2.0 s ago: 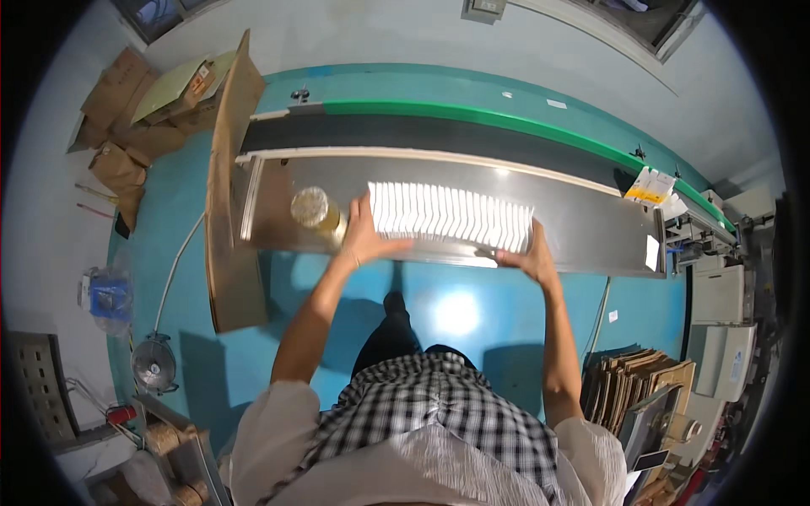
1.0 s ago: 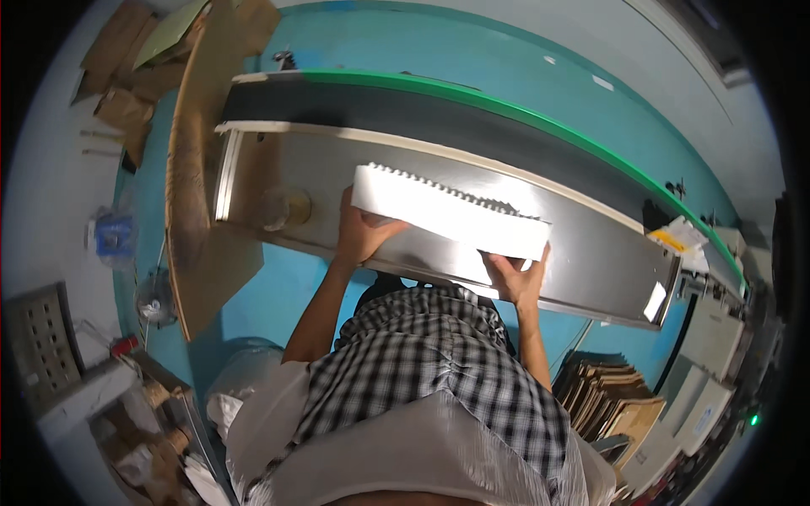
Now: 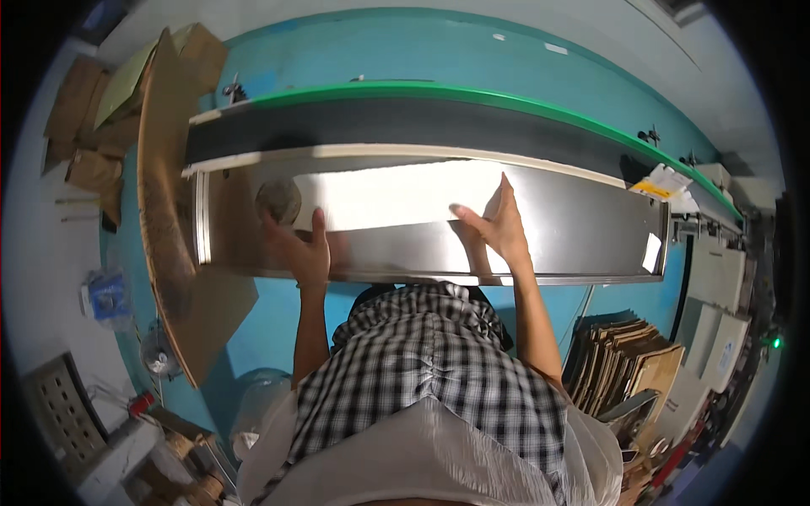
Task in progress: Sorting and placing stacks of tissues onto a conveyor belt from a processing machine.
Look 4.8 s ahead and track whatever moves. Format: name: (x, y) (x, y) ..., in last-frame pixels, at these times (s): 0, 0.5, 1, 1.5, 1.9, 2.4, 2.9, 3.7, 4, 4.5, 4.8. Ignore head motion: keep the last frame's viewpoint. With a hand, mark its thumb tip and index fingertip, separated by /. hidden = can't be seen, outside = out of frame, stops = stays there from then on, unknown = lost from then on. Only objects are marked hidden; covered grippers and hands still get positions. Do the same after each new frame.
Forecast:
long stack of white folded tissues: (399, 195) (394, 200) (390, 196) (382, 206) (380, 193) (382, 191) (383, 176) (378, 186) (377, 195) (378, 195) (374, 200)
small white tissue bundle: hidden (522, 178) (577, 106) (577, 106) (577, 106) (577, 106) hidden hidden hidden hidden hidden
small white tissue bundle: hidden hidden (503, 162) (538, 120) (538, 120) (538, 120) (538, 120) (538, 120) hidden hidden hidden
small white tissue bundle: hidden hidden hidden hidden hidden hidden hidden hidden (490, 154) (528, 78) (528, 78)
left hand: (320, 213)/(265, 208) (474, 209)/(478, 162) (464, 208)/(469, 161) (455, 212)/(462, 163) (452, 189)/(455, 149) (313, 194)/(276, 168) (326, 175)/(290, 161) (451, 194)/(453, 140) (456, 198)/(462, 158) (444, 197)/(454, 151) (442, 200)/(451, 155)
right hand: (458, 209)/(503, 178) (488, 190)/(485, 193) (482, 177)/(471, 185) (462, 179)/(467, 179) (462, 163)/(459, 176) (452, 178)/(481, 173) (450, 155)/(477, 153) (478, 165)/(474, 179) (477, 177)/(470, 186) (461, 174)/(458, 180) (465, 176)/(459, 187)

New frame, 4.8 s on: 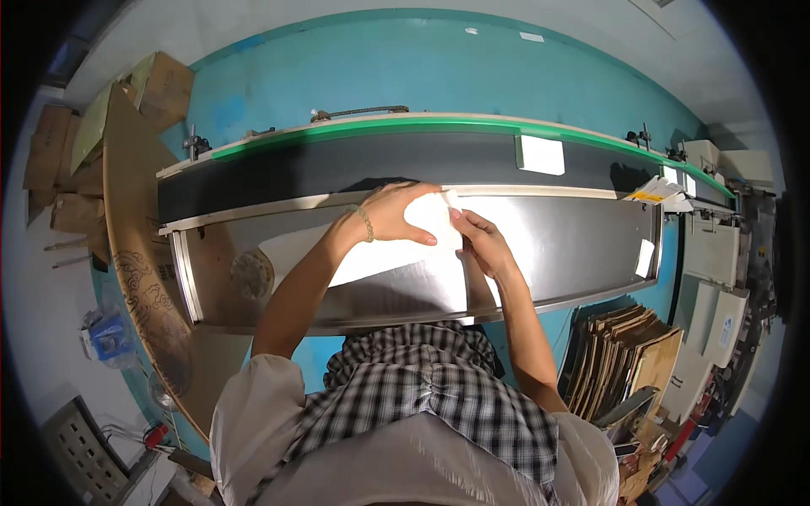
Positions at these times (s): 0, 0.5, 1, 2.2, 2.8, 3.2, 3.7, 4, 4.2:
long stack of white folded tissues: (361, 248) (360, 242) (355, 248) (345, 254) (338, 260) (336, 259) (330, 261) (327, 261) (332, 255)
small white tissue bundle: (454, 218) (596, 168) (596, 168) (596, 168) (596, 168) (596, 168) hidden hidden hidden
small white tissue bundle: hidden hidden (457, 184) (593, 172) (593, 172) (593, 172) (593, 172) hidden hidden
small white tissue bundle: hidden hidden hidden (367, 223) (461, 170) stops
small white tissue bundle: hidden hidden hidden hidden (346, 253) (390, 175) stops
small white tissue bundle: hidden hidden hidden hidden hidden hidden (286, 274) (335, 236) (413, 191)
left hand: (431, 243)/(438, 191) (427, 242)/(430, 185) (426, 241)/(424, 193) (405, 247)/(405, 199) (389, 253)/(390, 203) (384, 250)/(384, 204) (373, 253)/(372, 206) (371, 250)/(367, 205) (372, 251)/(371, 196)
right hand: (453, 213)/(448, 222) (443, 210)/(438, 212) (465, 195)/(461, 196) (419, 202)/(420, 207) (406, 217)/(401, 224) (393, 210)/(399, 212) (386, 226)/(393, 230) (413, 200)/(412, 202) (382, 216)/(392, 217)

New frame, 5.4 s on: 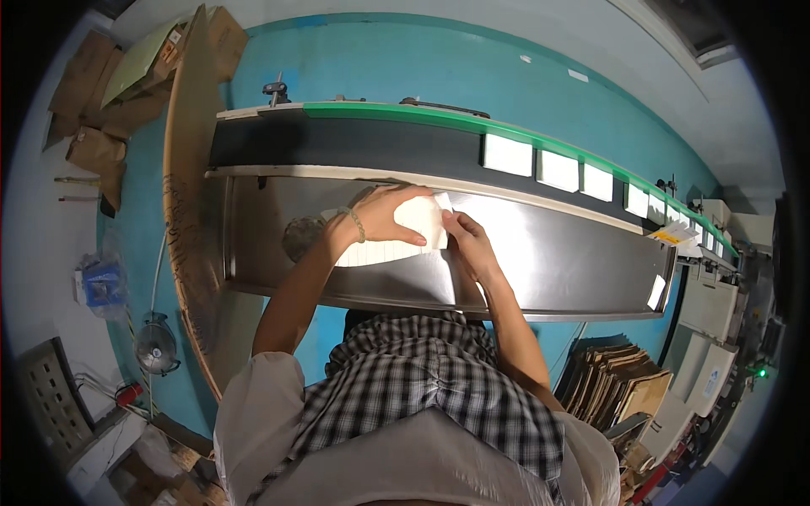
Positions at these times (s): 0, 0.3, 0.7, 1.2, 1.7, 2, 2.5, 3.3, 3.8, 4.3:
long stack of white folded tissues: (386, 242) (377, 242) (371, 241) (370, 237) (364, 237) (355, 239) (352, 238) (343, 229) (339, 220) (330, 224)
small white tissue bundle: (443, 218) (458, 143) (458, 143) (458, 143) (458, 143) (458, 143) (458, 143) hidden hidden hidden
small white tissue bundle: hidden hidden (406, 200) (513, 150) (513, 150) (513, 150) (513, 150) (513, 150) (513, 150) hidden
small white tissue bundle: hidden hidden hidden (386, 210) (526, 155) stops
small white tissue bundle: hidden hidden hidden hidden hidden (383, 203) (442, 140) stops
small white tissue bundle: hidden hidden hidden hidden hidden hidden (329, 206) (377, 131) stops
small white tissue bundle: hidden hidden hidden hidden hidden hidden hidden hidden (288, 190) (310, 128)
left hand: (423, 243)/(429, 196) (417, 239)/(417, 195) (406, 236)/(408, 193) (400, 234)/(400, 194) (390, 231)/(389, 193) (378, 236)/(383, 195) (367, 238)/(377, 192) (355, 235)/(358, 196) (340, 235)/(350, 183) (331, 231)/(338, 187)
right hand: (439, 218)/(438, 220) (438, 196)/(441, 200) (429, 207)/(431, 209) (411, 210)/(415, 214) (406, 202)/(410, 207) (413, 206)/(414, 208) (386, 214)/(389, 216) (442, 173)/(453, 174) (359, 208)/(364, 214) (347, 203)/(359, 207)

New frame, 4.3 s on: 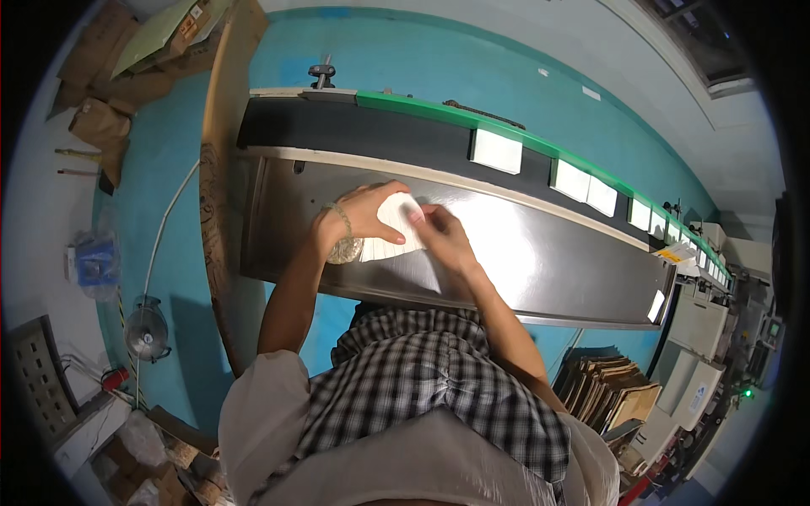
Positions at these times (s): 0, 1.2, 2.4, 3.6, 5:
long stack of white folded tissues: (392, 231) (369, 224) (341, 212) (343, 178) (355, 193)
left hand: (398, 242)/(405, 191) (374, 230)/(374, 191) (342, 217)/(337, 178) (336, 163)/(339, 152) (336, 189)/(344, 173)
right hand: (416, 210)/(420, 213) (387, 195)/(396, 200) (365, 189)/(372, 196) (351, 154)/(349, 172) (472, 148)/(484, 153)

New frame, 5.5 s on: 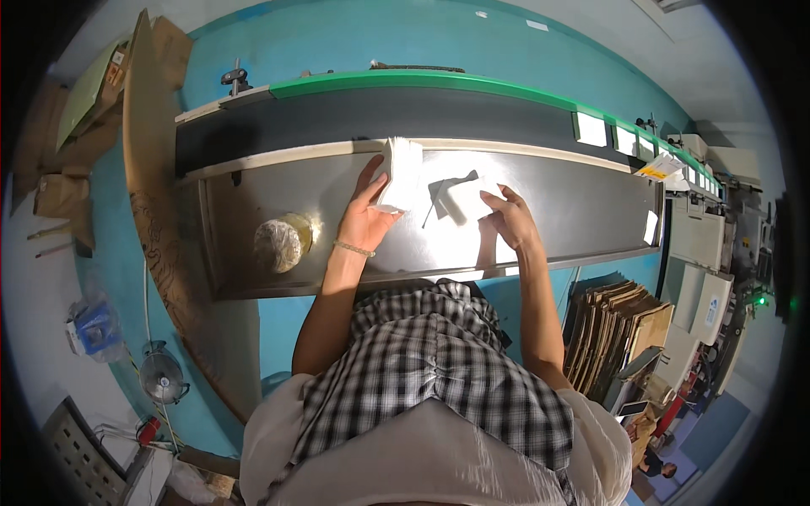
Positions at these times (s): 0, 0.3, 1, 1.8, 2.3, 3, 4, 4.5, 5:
long stack of white folded tissues: (400, 175) (390, 175) (411, 173) (441, 216) outside outside hidden hidden hidden
small white tissue bundle: (466, 200) (449, 219) (431, 153) hidden hidden hidden hidden hidden hidden
left hand: (380, 177)/(381, 154) (368, 176)/(380, 158) (398, 175)/(412, 159) (440, 207)/(419, 191) outside outside (373, 497)/(370, 492) outside outside
right hand: (484, 193)/(486, 185) (463, 198)/(476, 183) (438, 164)/(441, 151) (446, 220)/(447, 203) (526, 491)/(466, 460) outside outside outside outside

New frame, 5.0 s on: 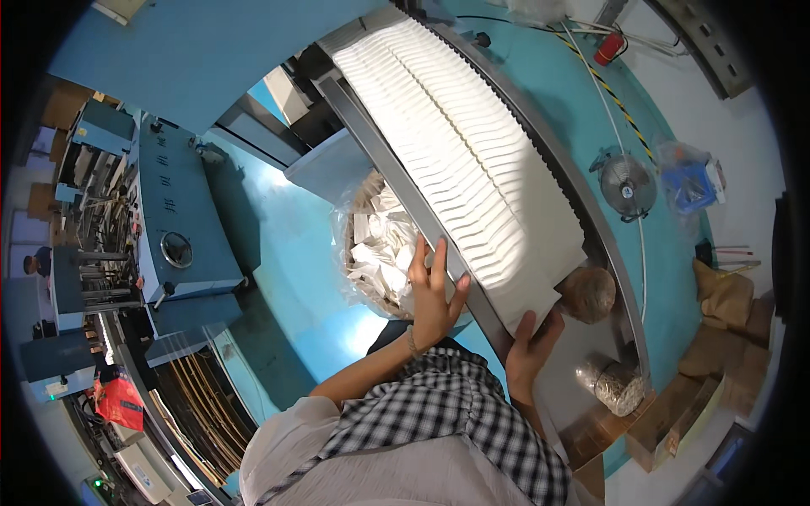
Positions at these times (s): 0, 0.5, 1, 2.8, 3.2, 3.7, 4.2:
left hand: (467, 278)/(441, 242) (456, 275)/(447, 245) (451, 278)/(444, 246) (467, 273)/(459, 240) (464, 273)/(459, 243) (455, 270)/(454, 242) (483, 301)/(486, 274)

